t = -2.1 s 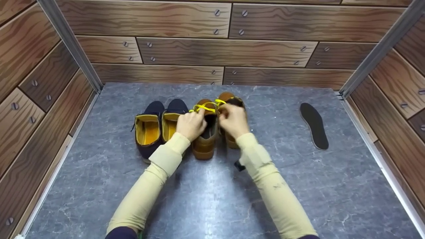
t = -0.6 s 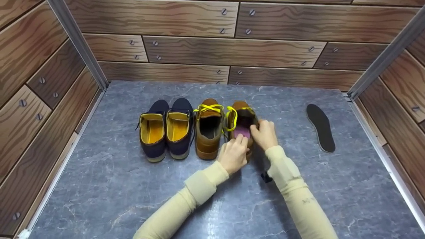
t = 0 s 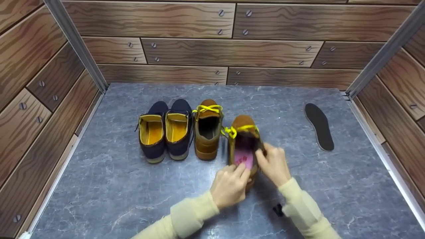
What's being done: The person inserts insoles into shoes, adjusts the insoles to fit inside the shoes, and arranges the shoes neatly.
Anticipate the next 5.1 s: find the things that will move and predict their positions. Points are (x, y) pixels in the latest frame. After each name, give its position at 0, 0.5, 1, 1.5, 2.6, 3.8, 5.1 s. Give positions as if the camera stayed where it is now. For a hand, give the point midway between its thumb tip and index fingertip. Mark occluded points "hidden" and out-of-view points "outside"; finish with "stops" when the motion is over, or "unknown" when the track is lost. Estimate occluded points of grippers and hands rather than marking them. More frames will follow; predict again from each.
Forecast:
brown shoe with yellow laces: (244, 150) (237, 173) (236, 191) (235, 194) stops
black insole: (319, 126) (319, 126) (319, 126) (319, 126) (320, 127) (318, 136) (299, 135)
left hand: (253, 177) (246, 214) (250, 233) (250, 222) (241, 176) (244, 174) (239, 180)
right hand: (263, 154) (257, 177) (255, 194) (257, 188) (315, 133) (319, 142) (299, 132)

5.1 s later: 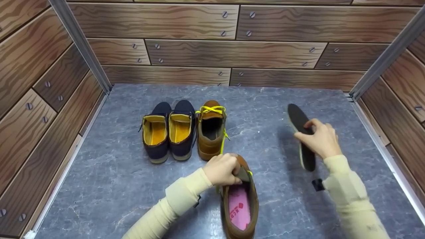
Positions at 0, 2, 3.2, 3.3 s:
black insole: (302, 136) (246, 218) (240, 210) (239, 212)
right hand: (303, 133) (253, 226) (239, 205) (239, 200)

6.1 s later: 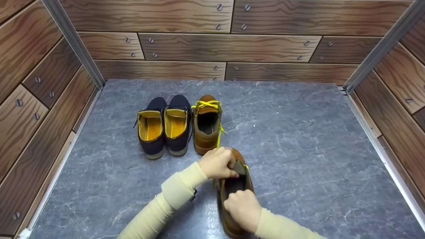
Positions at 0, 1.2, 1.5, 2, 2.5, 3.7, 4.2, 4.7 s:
brown shoe with yellow laces: (235, 191) (235, 190) (235, 191) (235, 190) (234, 190) (247, 158) (242, 122) (239, 125)
black insole: (234, 191) (233, 194) (233, 195) (233, 196) (234, 197) (248, 161) (242, 125) (240, 125)
left hand: (238, 175) (239, 175) (244, 171) (230, 170) (228, 191) (238, 156) (239, 121) (235, 122)

